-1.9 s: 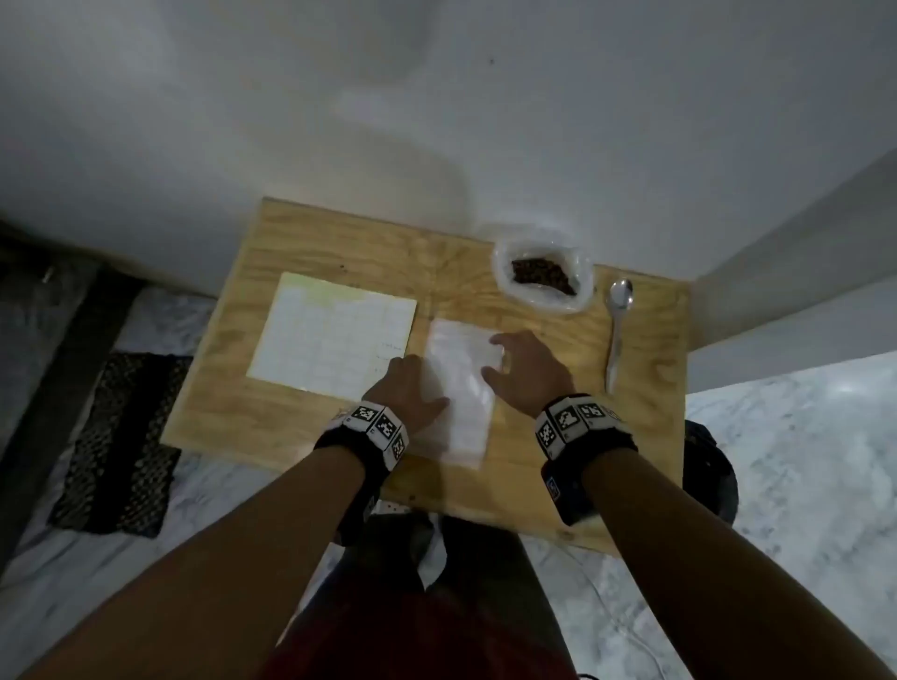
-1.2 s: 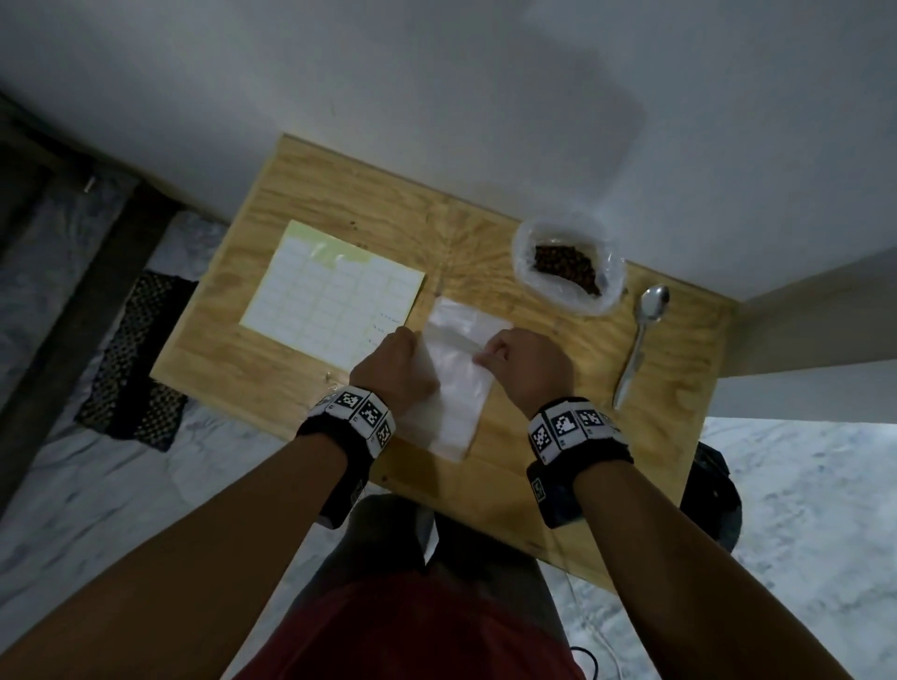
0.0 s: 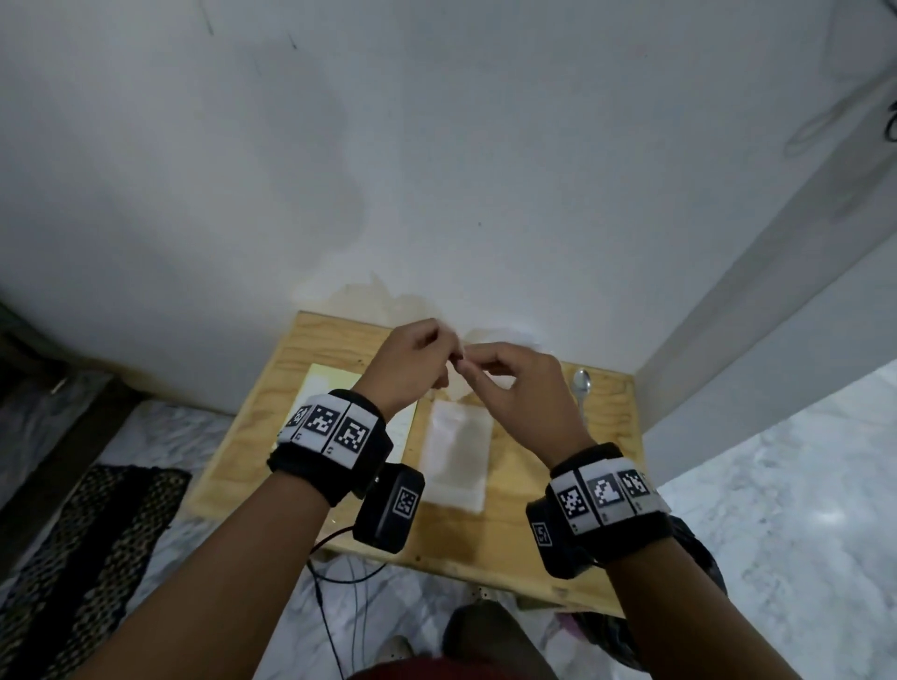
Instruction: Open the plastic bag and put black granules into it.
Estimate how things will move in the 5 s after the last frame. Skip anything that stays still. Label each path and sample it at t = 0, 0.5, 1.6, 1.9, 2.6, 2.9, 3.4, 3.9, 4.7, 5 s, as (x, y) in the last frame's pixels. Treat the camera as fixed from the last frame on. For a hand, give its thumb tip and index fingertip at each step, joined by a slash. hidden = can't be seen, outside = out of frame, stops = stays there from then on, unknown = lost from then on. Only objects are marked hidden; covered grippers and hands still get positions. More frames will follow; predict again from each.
clear zip plastic bag: (451, 372) (448, 365) (477, 368) (475, 368) (485, 376) (494, 369) (504, 380) (512, 370) (484, 369) (483, 360)
metal spoon: (580, 390) (580, 390) (580, 390) (580, 390) (580, 390) (582, 394) (584, 400) (581, 403) (556, 360) (539, 366)
left hand: (451, 342)/(460, 358) (465, 336)/(462, 362) (486, 356)/(474, 373) (503, 418)/(471, 310) (521, 401)/(496, 340) (519, 389)/(489, 335) (529, 399)/(502, 349) (534, 386)/(507, 343) (501, 388)/(475, 338) (505, 376)/(473, 335)
right hand: (463, 363)/(460, 355) (479, 344)/(471, 348) (478, 368)/(485, 341) (482, 380)/(489, 353) (488, 370)/(492, 351) (524, 338)/(513, 346) (578, 420)/(585, 424) (580, 424)/(587, 438) (580, 355)/(580, 363) (553, 359)/(556, 368)

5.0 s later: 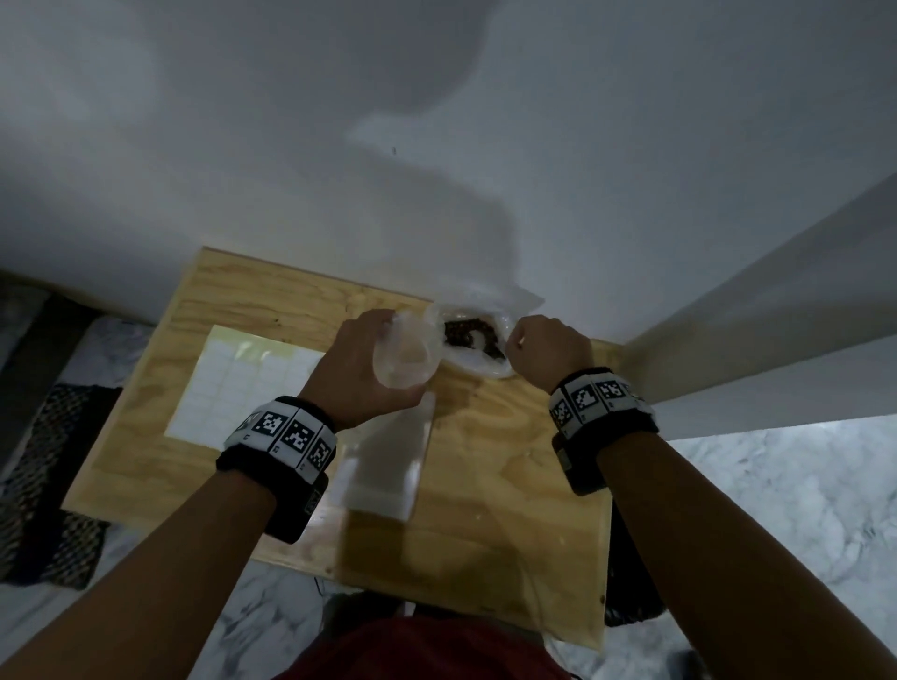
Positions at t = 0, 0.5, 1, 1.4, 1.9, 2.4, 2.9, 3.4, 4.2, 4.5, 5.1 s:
clear zip plastic bag: (404, 358) (407, 359) (415, 365) (433, 357) (439, 357) (409, 345) (412, 339) (418, 347) (442, 355) (435, 354) (408, 343)
metal spoon: (496, 346) (496, 344) (516, 348) (515, 329) (503, 335) (511, 341) (489, 345) (509, 344) (504, 350) (508, 332) (503, 339)
left hand: (426, 389)/(398, 315) (431, 389)/(399, 317) (438, 395)/(410, 321) (461, 395)/(426, 324) (460, 385)/(436, 336) (435, 376)/(398, 318) (434, 367)/(399, 312) (438, 376)/(405, 312) (464, 386)/(437, 343) (457, 385)/(435, 347) (434, 371)/(402, 309)
right hand: (514, 339)/(519, 349) (507, 344)/(510, 359) (527, 352)/(529, 359) (543, 333)/(551, 344) (525, 333)/(538, 342) (535, 337)/(541, 347) (496, 344)/(498, 354) (520, 347)/(522, 352) (524, 347)/(532, 356) (535, 334)/(543, 341) (522, 335)/(531, 339)

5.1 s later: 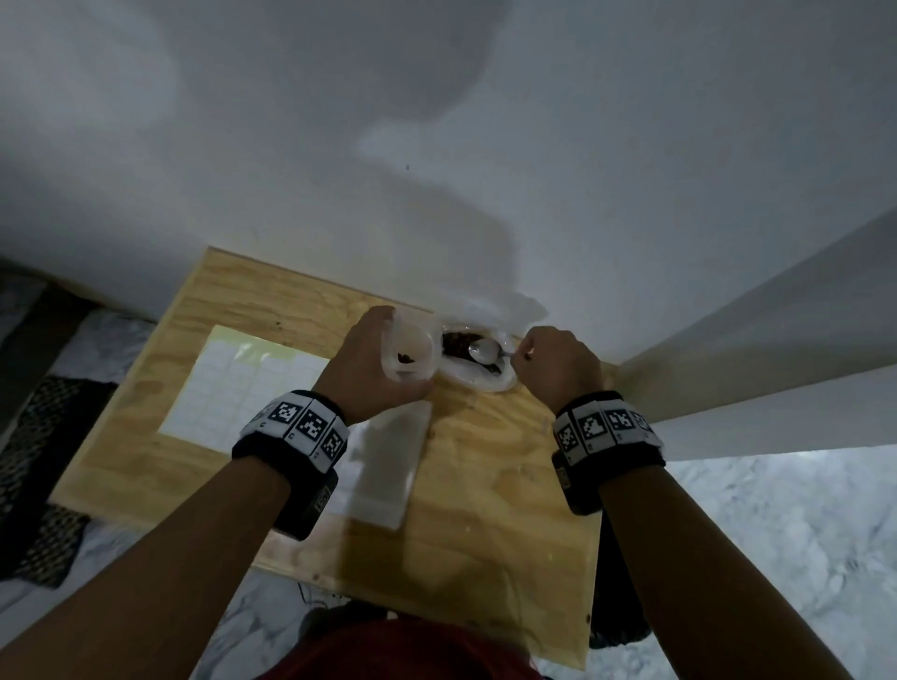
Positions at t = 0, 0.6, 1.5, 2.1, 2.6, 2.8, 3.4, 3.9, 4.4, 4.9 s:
clear zip plastic bag: (409, 352) (412, 354) (465, 369) (462, 371) (443, 360) (422, 355) (405, 362) (401, 367) (415, 420) (411, 456)
metal spoon: (502, 353) (489, 360) (525, 376) (518, 374) (531, 350) (513, 371) (478, 353) (485, 356) stops
left hand: (433, 381)/(406, 319) (433, 383)/(409, 333) (481, 405)/(448, 341) (474, 401)/(464, 359) (460, 390)/(438, 344) (445, 383)/(418, 337) (433, 391)/(399, 329) (444, 370)/(381, 310) (411, 347)/(388, 332) (396, 334)/(406, 353)
right hand: (520, 350)/(529, 354) (503, 363)/(503, 370) (545, 389)/(548, 399) (539, 387)/(541, 394) (552, 363)/(552, 370) (533, 378)/(532, 382) (493, 364)/(489, 360) (477, 340)/(473, 332) (478, 336)/(476, 353) (496, 345)/(488, 346)

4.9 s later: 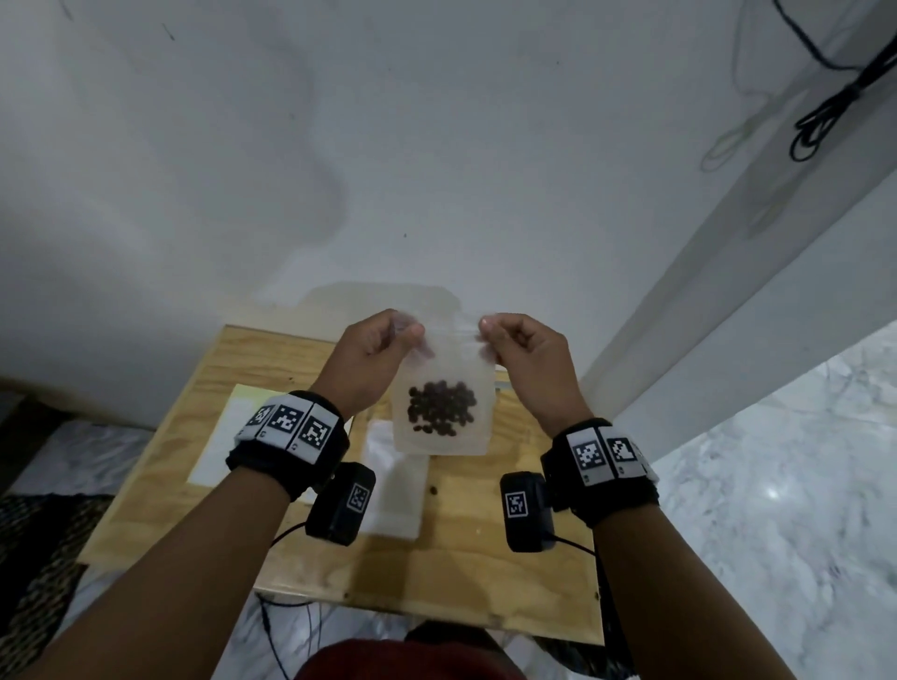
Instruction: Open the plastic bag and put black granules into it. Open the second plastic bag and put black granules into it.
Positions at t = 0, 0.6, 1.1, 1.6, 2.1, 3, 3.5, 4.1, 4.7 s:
clear zip plastic bag: (444, 388) (428, 416) (476, 501) (541, 465) (554, 436) (517, 418) stops
clear zip plastic bag: (394, 484) (394, 484) (394, 484) (394, 484) (394, 484) (394, 484) (392, 475) (382, 434) (375, 391)
left hand: (419, 326)/(426, 341) (436, 342)/(440, 349) (449, 423)/(452, 436) (499, 477)/(498, 472) (532, 453)/(504, 460) (377, 458)/(368, 447) (388, 464)/(370, 438) (353, 382)/(332, 393) (371, 368)/(381, 386)
right hand: (485, 325)/(480, 327) (465, 348)/(463, 362) (512, 435)/(510, 452) (538, 452)/(550, 470) (543, 436)/(549, 434) (412, 450)/(428, 423) (422, 427)/(425, 431) (410, 397)/(410, 405) (382, 389)/(384, 376)

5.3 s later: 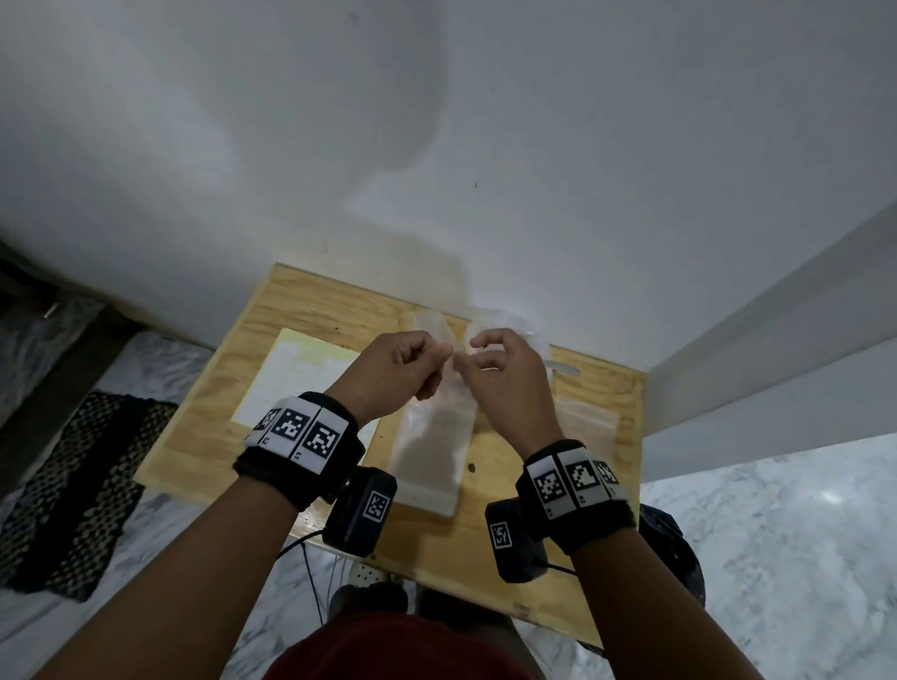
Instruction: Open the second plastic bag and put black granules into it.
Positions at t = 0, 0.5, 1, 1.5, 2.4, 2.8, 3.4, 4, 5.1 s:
clear zip plastic bag: (440, 367) (445, 364) (438, 358) (445, 361) (472, 345) (468, 348) (468, 347) (464, 358) (471, 336)
metal spoon: (558, 366) (558, 366) (558, 366) (549, 359) (534, 346) (542, 357) (513, 354) (543, 352) (565, 312)
left hand: (448, 347)/(436, 376) (451, 351)/(435, 378) (464, 400)/(448, 310) (478, 398)/(462, 325) (492, 373)/(467, 309) (497, 375)/(469, 323) (498, 370)/(471, 328) (486, 387)/(462, 330) (505, 361)/(480, 317)
right hand: (459, 349)/(468, 347) (454, 360)/(454, 335) (446, 368)/(458, 342) (462, 344)/(461, 347) (552, 347)/(550, 360) (560, 353)/(575, 373) (530, 354)/(528, 368) (568, 353)/(564, 364) (594, 317)/(587, 329)

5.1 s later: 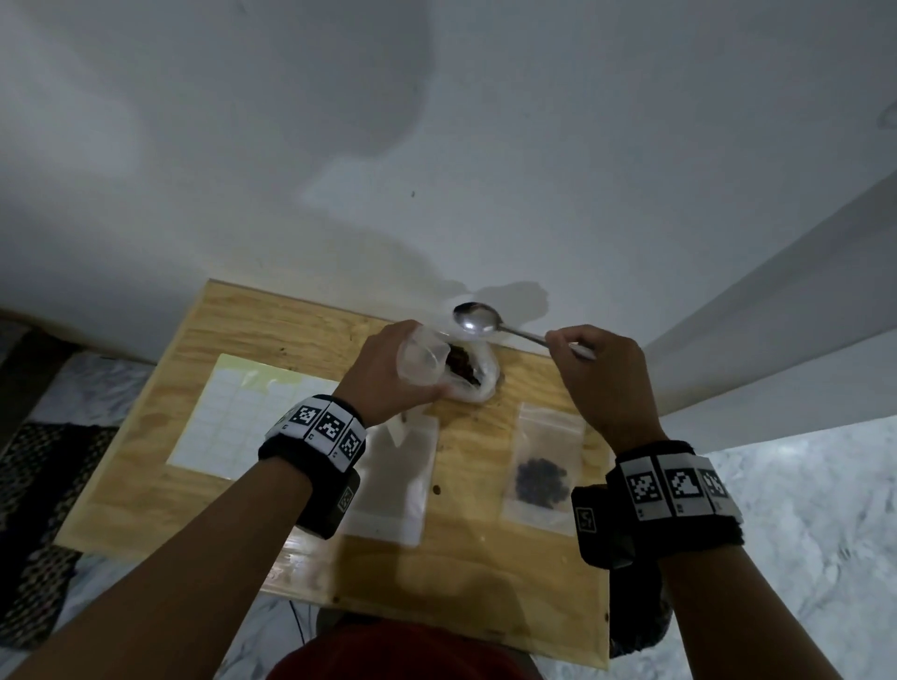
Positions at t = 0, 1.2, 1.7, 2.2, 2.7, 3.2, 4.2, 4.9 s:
clear zip plastic bag: (419, 365) (416, 371) (410, 373) (411, 379) (412, 387) (408, 382) (422, 375) (422, 374)
metal spoon: (519, 332) (470, 363) (489, 373) (501, 357) (474, 372) (510, 349) (468, 369) (505, 355)
left hand: (457, 389)/(431, 335) (446, 393)/(422, 349) (439, 396)/(414, 346) (443, 408)/(417, 349) (439, 409)/(421, 363) (436, 408)/(411, 352) (446, 398)/(424, 356) (441, 402)/(417, 350)
right hand: (551, 333)/(544, 347) (484, 360)/(477, 369) (512, 372)/(506, 385) (532, 352)/(528, 362) (494, 364)/(493, 370) (536, 345)/(532, 356) (485, 363)/(481, 369) (533, 354)/(537, 376)

